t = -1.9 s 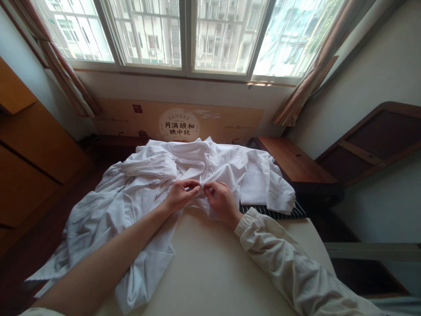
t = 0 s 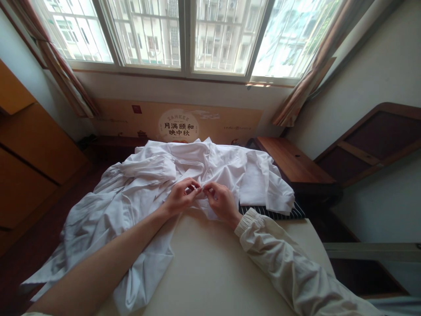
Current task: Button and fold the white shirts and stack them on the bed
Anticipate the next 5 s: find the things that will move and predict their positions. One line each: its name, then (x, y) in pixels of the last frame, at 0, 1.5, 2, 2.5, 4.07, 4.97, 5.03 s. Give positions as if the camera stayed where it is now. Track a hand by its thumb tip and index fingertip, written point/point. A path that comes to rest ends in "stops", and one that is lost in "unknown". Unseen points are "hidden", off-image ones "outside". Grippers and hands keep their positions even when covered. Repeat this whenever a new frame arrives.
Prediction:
left hand: (202, 189)/(201, 190) (202, 190)/(201, 191) (202, 190)/(200, 191) (199, 187)/(198, 190) (169, 164)/(161, 158) (116, 159)/(112, 156) (120, 158)/(117, 151)
right hand: (206, 191)/(203, 192) (207, 191)/(205, 191) (204, 191)/(203, 193) (206, 196)/(204, 195) (269, 169)/(277, 165) (293, 170)/(293, 170) (289, 170)/(289, 171)

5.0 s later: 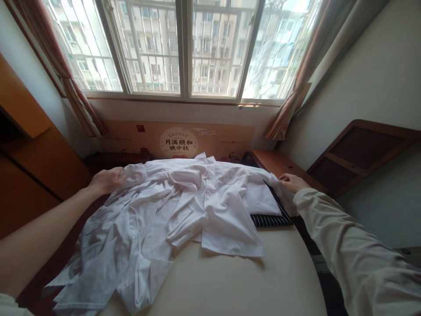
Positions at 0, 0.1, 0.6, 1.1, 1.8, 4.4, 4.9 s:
white button-up shirt: (204, 197) (204, 198) (206, 199) (208, 197) (209, 199) (207, 205) (207, 205)
left hand: (126, 175)/(123, 173) (130, 174)/(128, 168) (193, 204)/(183, 201) (169, 191)/(164, 198) unknown
right hand: (280, 181)/(280, 181) (276, 181)/(277, 182) (235, 194)/(244, 200) (243, 189)/(251, 192) (237, 210)/(234, 208) (255, 173)/(257, 172) (231, 177)/(233, 169)

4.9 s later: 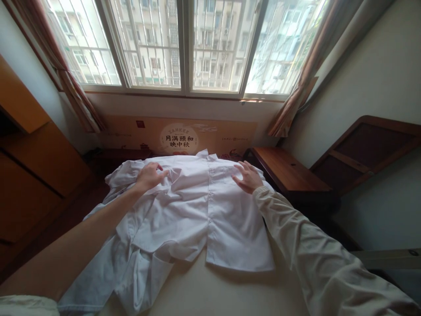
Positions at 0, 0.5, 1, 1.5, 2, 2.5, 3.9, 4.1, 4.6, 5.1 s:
left hand: (170, 172)/(162, 173) (148, 170)/(137, 169) (139, 170)/(136, 170) (176, 172)/(168, 181) (166, 166)/(164, 169) (177, 172)/(173, 174) (193, 229)/(202, 203) (191, 232)/(200, 205) (192, 240)/(199, 208) (191, 230)/(197, 208)

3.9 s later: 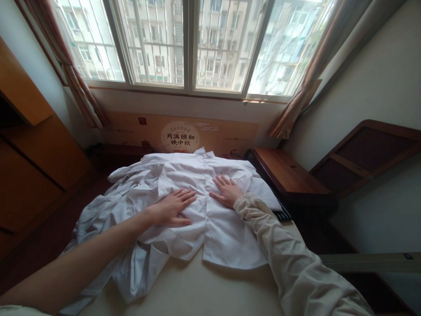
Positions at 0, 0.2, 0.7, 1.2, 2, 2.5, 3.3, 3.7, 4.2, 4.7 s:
left hand: (190, 223)/(200, 199) (188, 227)/(198, 201) (188, 234)/(196, 204) (188, 224)/(194, 203) (186, 212)/(189, 208) (184, 210)/(185, 207) (156, 188)/(155, 184) (160, 189)/(158, 185) (182, 224)/(185, 196) (182, 229)/(185, 197)
right hand: (210, 194)/(213, 180) (214, 202)/(215, 187) (252, 210)/(255, 206) (258, 207)/(267, 213) (184, 258)/(191, 233) (201, 251)/(201, 251) (197, 264)/(183, 225) (201, 273)/(183, 226) (201, 233)/(193, 211) (199, 185)/(205, 174)

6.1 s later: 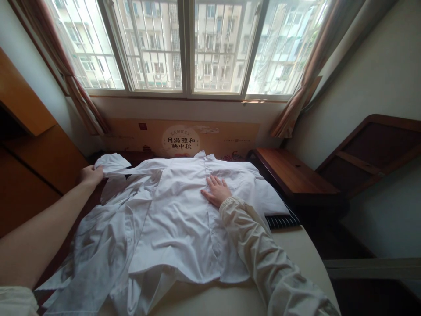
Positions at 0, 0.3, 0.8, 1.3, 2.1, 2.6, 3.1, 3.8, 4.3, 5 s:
left hand: (106, 162)/(105, 169) (133, 142)/(127, 150) (197, 176)/(197, 168) (173, 171)/(169, 165) (170, 178)/(171, 176) (169, 175)/(169, 175) (167, 175)/(169, 176) (170, 177)/(168, 176) (172, 170)/(170, 172) (166, 169)/(162, 169)
right hand: (202, 190)/(206, 178) (202, 190)/(206, 179) (210, 178)/(214, 170) (216, 173)/(216, 178) (251, 172)/(254, 166) (258, 168)/(256, 166) (253, 174)/(258, 170) (252, 164)/(256, 162) (223, 171)/(220, 164) (230, 171)/(233, 166)

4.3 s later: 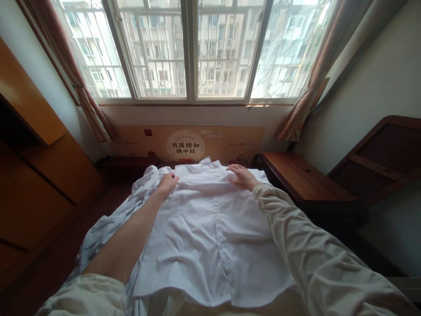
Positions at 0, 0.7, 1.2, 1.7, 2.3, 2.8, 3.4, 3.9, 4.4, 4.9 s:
left hand: (178, 178)/(176, 180) (171, 177)/(168, 177) (198, 193)/(196, 183) (199, 196)/(195, 184) (199, 196)/(195, 184) (187, 173)/(189, 178) (196, 173)/(195, 177) (201, 177)/(195, 172) (204, 178)/(202, 172) (213, 176)/(206, 172)
right hand: (230, 178)/(226, 171) (237, 178)/(240, 173) (263, 175)/(264, 182) unknown

